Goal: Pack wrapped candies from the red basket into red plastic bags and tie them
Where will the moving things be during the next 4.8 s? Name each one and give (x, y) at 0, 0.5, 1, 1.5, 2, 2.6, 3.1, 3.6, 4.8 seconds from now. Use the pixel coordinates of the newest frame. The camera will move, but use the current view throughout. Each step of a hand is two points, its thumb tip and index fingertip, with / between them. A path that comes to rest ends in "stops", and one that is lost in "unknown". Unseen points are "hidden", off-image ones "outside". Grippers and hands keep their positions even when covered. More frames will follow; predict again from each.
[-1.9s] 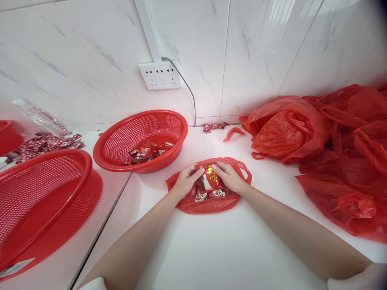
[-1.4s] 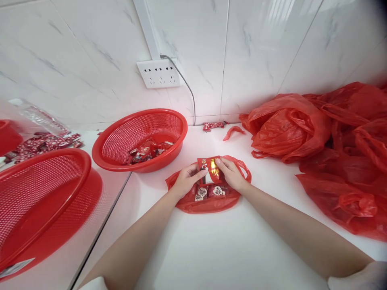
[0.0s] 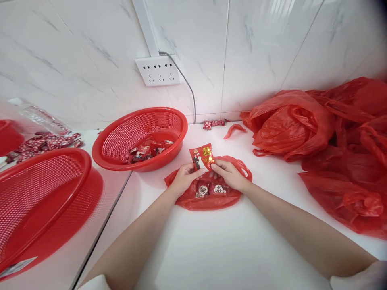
red and gold candy packet: (202, 157) (203, 158) (203, 158) (202, 158) (205, 160) (205, 166) (204, 170) (205, 164) (204, 159)
left hand: (206, 170)/(207, 168) (207, 171)/(207, 169) (207, 171)/(207, 170) (207, 172)/(207, 170) (210, 174)/(209, 170) (209, 174)/(208, 166) (206, 169)/(208, 166) (209, 173)/(208, 164) (202, 165)/(199, 169)
right hand: (211, 165)/(210, 172) (210, 168)/(204, 171) (209, 169)/(204, 172) (210, 168)/(203, 168) (210, 169)/(205, 170) (209, 168)/(208, 171) (209, 169)/(209, 175) (208, 171)/(205, 171) (210, 167)/(206, 169)

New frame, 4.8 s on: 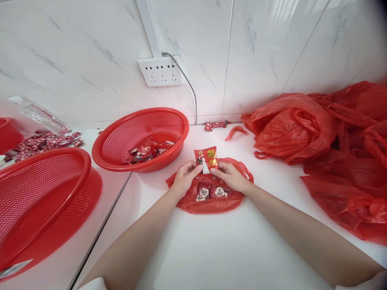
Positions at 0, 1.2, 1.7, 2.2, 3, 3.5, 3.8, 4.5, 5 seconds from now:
red and gold candy packet: (206, 160) (208, 160) (207, 161) (208, 176) (208, 173) (203, 169) (208, 167) (202, 166) (206, 162)
left hand: (203, 167)/(200, 171) (211, 175)/(211, 168) (210, 177)/(208, 174) (208, 174)/(209, 169) (205, 168)/(203, 170) (208, 172)/(207, 166) (211, 176)/(209, 167) (209, 174)/(208, 169) (206, 172)/(208, 168)
right hand: (211, 169)/(207, 171) (212, 171)/(209, 168) (211, 174)/(207, 169) (212, 170)/(208, 170) (211, 170)/(213, 173) (210, 174)/(209, 175) (211, 174)/(210, 172) (210, 177)/(207, 179) (212, 170)/(203, 170)

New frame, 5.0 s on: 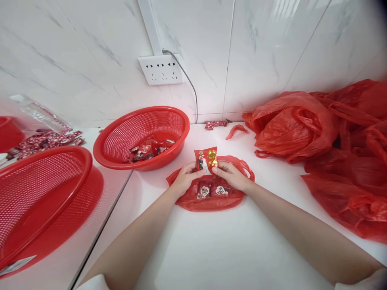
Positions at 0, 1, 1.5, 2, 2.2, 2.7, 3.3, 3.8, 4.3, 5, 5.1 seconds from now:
red and gold candy packet: (206, 160) (210, 164) (207, 168) (207, 169) (208, 169) (210, 170) (210, 169) (212, 170) (213, 169) stops
right hand: (213, 168)/(203, 168) (212, 173)/(208, 174) (212, 169)/(205, 171) (213, 170)/(207, 176) (213, 170)/(207, 176) (214, 164)/(209, 165) (215, 161)/(213, 165) (213, 165)/(209, 164) (221, 162)/(218, 169) (221, 160)/(223, 169) (223, 158)/(223, 167)

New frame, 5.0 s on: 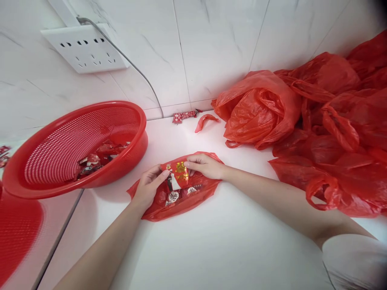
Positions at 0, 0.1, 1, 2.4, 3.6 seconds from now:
left hand: (170, 173)/(172, 168) (174, 176)/(175, 167) (179, 180)/(179, 172) stops

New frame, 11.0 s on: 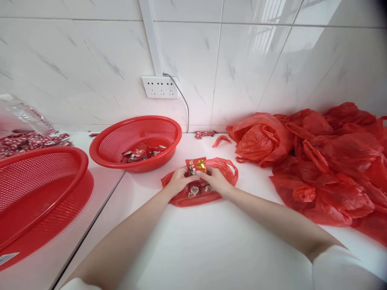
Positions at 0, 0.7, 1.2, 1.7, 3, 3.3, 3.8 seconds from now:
red and gold candy packet: (197, 167) (200, 167) (202, 164) (200, 166) (205, 169) (206, 169) (202, 167)
left hand: (200, 176)/(200, 170) (196, 169)/(194, 176) (200, 175)/(201, 173) (201, 178)/(203, 175) (202, 178)/(204, 176) (203, 178)/(204, 171) (199, 174)/(203, 167)
right hand: (197, 171)/(197, 169) (202, 171)/(202, 175) (206, 170)/(206, 175) (203, 175)/(200, 174) (203, 174)/(200, 172) (202, 175)/(200, 174) (206, 168)/(206, 173)

